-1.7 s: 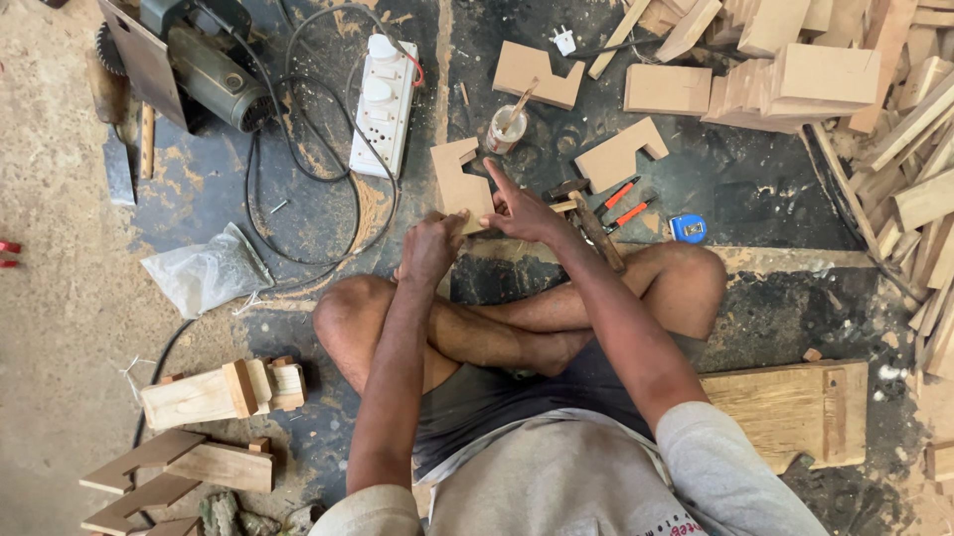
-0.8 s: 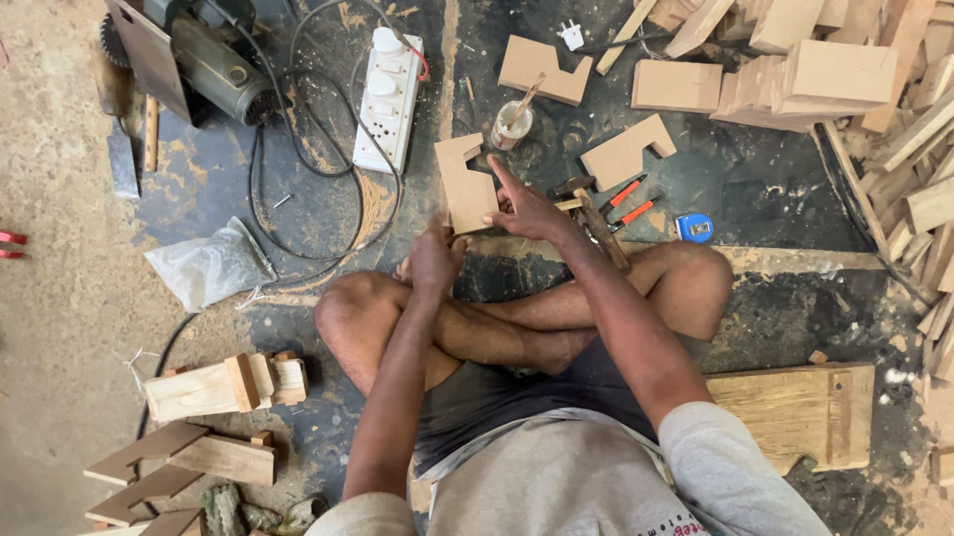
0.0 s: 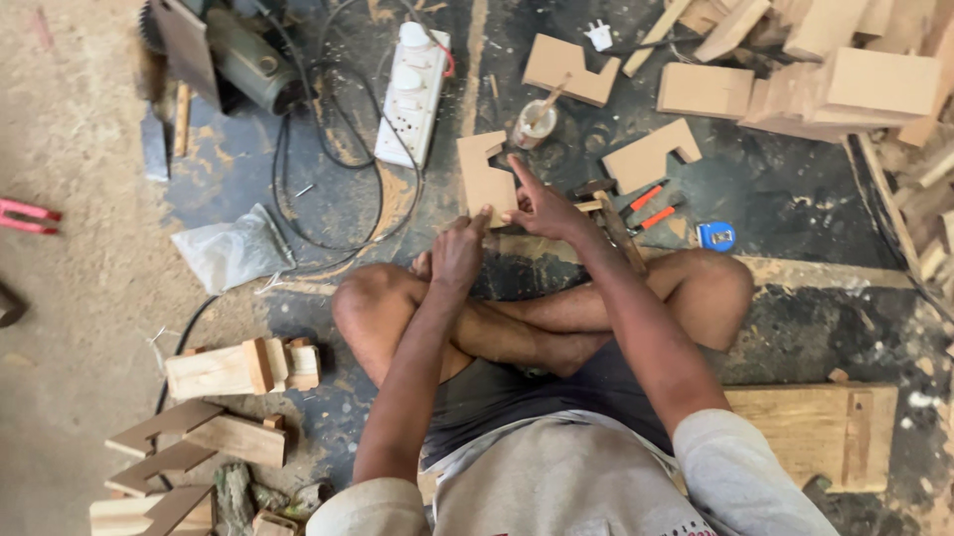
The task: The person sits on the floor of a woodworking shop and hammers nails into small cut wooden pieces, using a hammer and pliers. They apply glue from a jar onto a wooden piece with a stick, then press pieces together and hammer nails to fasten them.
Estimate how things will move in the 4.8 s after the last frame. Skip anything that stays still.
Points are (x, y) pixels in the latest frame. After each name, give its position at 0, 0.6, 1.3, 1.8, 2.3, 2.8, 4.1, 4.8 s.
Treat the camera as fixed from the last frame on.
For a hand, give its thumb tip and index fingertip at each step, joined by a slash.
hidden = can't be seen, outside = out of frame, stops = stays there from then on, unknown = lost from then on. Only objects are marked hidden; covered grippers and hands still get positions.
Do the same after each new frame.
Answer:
left hand: (472, 234)/(487, 208) (487, 231)/(493, 202) (483, 280)/(474, 279) (521, 247)/(518, 238) (494, 270)/(503, 257) (464, 224)/(460, 216) (460, 231)/(464, 229) (467, 229)/(470, 228)

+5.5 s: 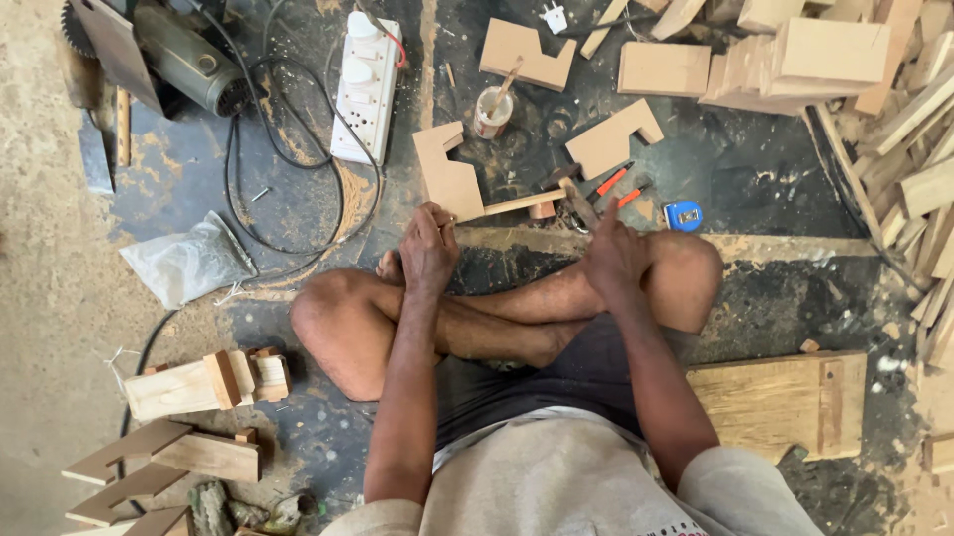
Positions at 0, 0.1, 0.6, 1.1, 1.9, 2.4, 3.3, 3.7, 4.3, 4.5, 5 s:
wooden-handled hammer: (584, 210) (588, 205) (524, 237) (501, 233) (502, 228) (500, 227) (493, 231) (495, 231) (481, 168) stops
right hand: (590, 238)/(617, 193) (598, 250)/(635, 200) (528, 270)/(543, 228) (518, 264)/(514, 225) (523, 259)/(518, 222) (526, 261)/(520, 227) (520, 261)/(519, 221) (517, 268)/(515, 228) (478, 200)/(500, 177) (478, 198)/(500, 172) (473, 200)/(499, 169)

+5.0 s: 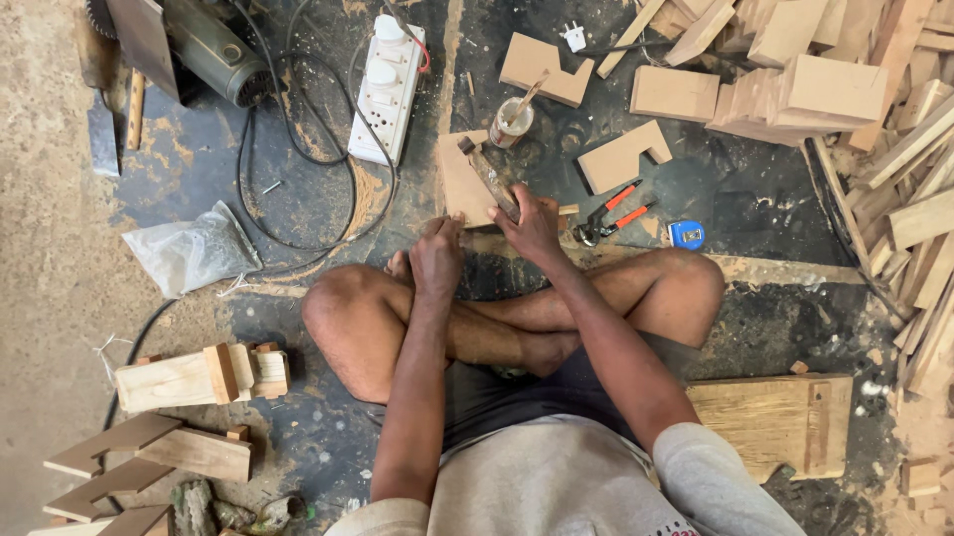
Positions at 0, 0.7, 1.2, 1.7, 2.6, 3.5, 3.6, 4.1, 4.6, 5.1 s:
left hand: (455, 223)/(457, 222) (449, 231)/(444, 223) (450, 225)/(446, 222) (453, 225)/(457, 213) (440, 230)/(452, 203) (450, 223)/(445, 221) (451, 222)/(446, 222) (450, 223)/(448, 232) (451, 211)/(441, 205) (466, 207)/(455, 202)

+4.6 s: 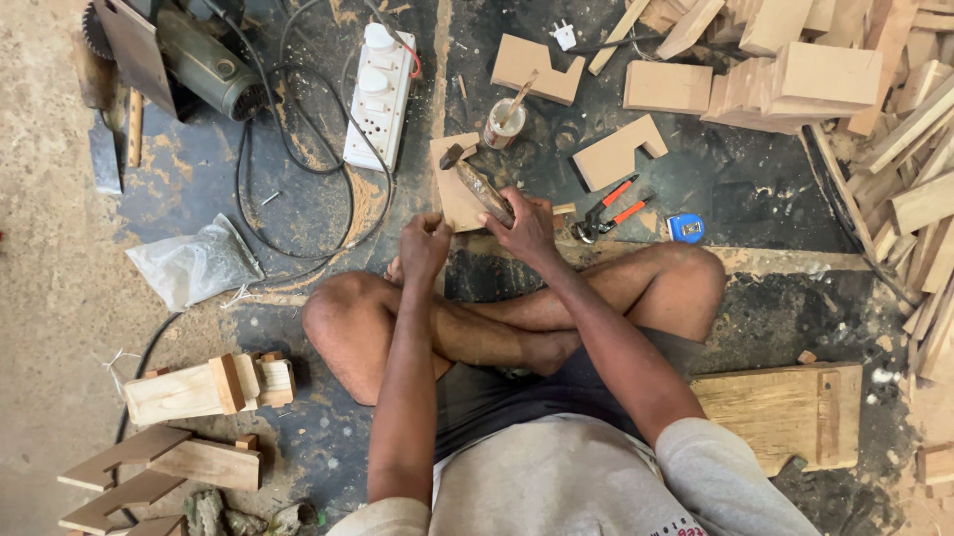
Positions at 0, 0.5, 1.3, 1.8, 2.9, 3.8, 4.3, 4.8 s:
wooden-handled hammer: (479, 185) (480, 185) (515, 196) (534, 223) (541, 255) stops
orange-handled pliers: (610, 211) (610, 211) (610, 211) (610, 211) (610, 211) (646, 193) (515, 194) (493, 206)
notched wooden piece: (455, 188) (457, 188) (466, 185) (464, 185) (461, 185) (476, 181) (472, 176) (469, 170)
left hand: (450, 214)/(440, 209) (464, 210)/(453, 205) (466, 210)/(453, 209) (464, 209)/(453, 206) (461, 209)/(449, 207) (478, 205)/(465, 202) stops
right hand: (474, 214)/(495, 195) (474, 216)/(496, 194) (524, 238)/(543, 196) (533, 254)/(547, 233) (580, 243)/(591, 238) (653, 178)/(639, 171) (542, 169)/(524, 172) (512, 185)/(502, 183)

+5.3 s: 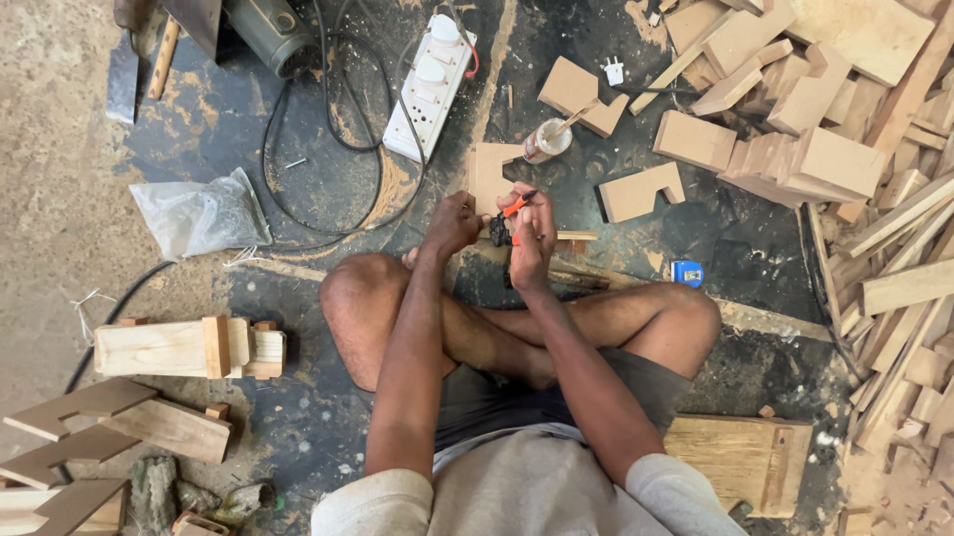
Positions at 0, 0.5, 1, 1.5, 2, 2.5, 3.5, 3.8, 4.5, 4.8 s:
orange-handled pliers: (510, 217) (502, 226) (510, 230) (535, 224) (637, 244) (630, 236) (642, 239) stops
notched wooden piece: (490, 177) (488, 176) (489, 178) (493, 182) (484, 193) (474, 193) (483, 189) (483, 189) (483, 185) (492, 185)
left hand: (494, 215)/(478, 212) (495, 212)/(480, 212) (495, 214)/(478, 213) (492, 216)/(474, 214) (478, 217)/(462, 215) (467, 217)/(455, 216) (471, 241)/(480, 204) (467, 225)/(474, 218) (470, 237)/(474, 217) (460, 227)/(457, 204)
right hand: (526, 213)/(522, 187) (524, 203)/(514, 206) (539, 197)/(527, 207) (595, 198)/(563, 195) (722, 237)/(687, 224) (679, 209)/(657, 209) (493, 218)/(504, 212) (488, 218)/(501, 214) (492, 214)/(502, 211) (503, 213)/(515, 210)

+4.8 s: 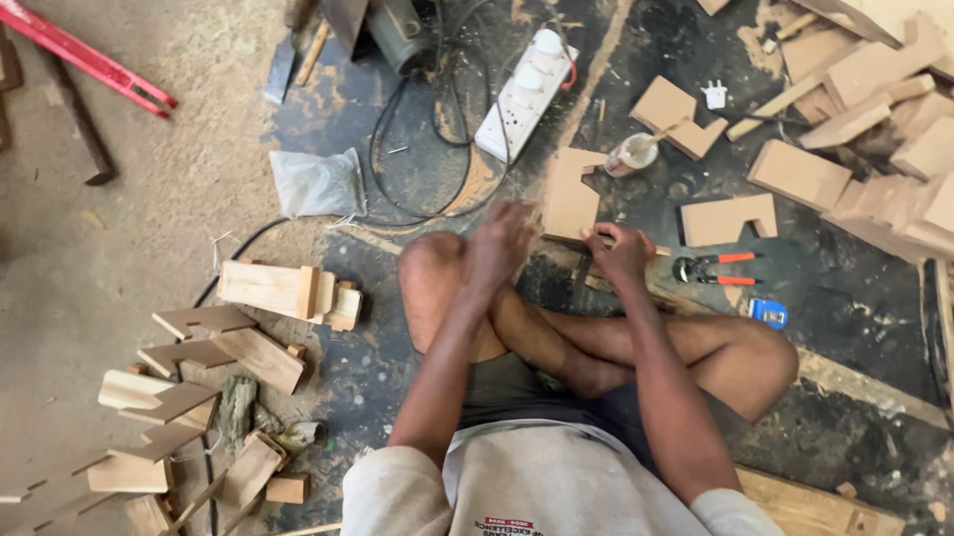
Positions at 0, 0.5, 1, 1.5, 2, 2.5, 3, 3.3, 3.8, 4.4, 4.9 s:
notched wooden piece: (569, 195) (581, 195) (587, 194) (588, 195) (570, 201) (559, 199) (551, 199) stops
small metal nail: hidden hidden hidden (332, 229) (315, 226) (529, 237) stops
left hand: (529, 229)/(530, 206) (375, 217)/(363, 208) (378, 238)/(364, 235) (363, 219)/(354, 222) (344, 238)/(346, 226) (522, 232)/(527, 224) (520, 232)/(521, 219) (517, 234)/(519, 223) stops
right hand: (576, 224)/(589, 223) (585, 225)/(601, 219) (592, 224)/(609, 218) (593, 226)/(611, 221) (573, 232)/(587, 228) (564, 229)/(576, 229) (558, 232)/(567, 231) stops

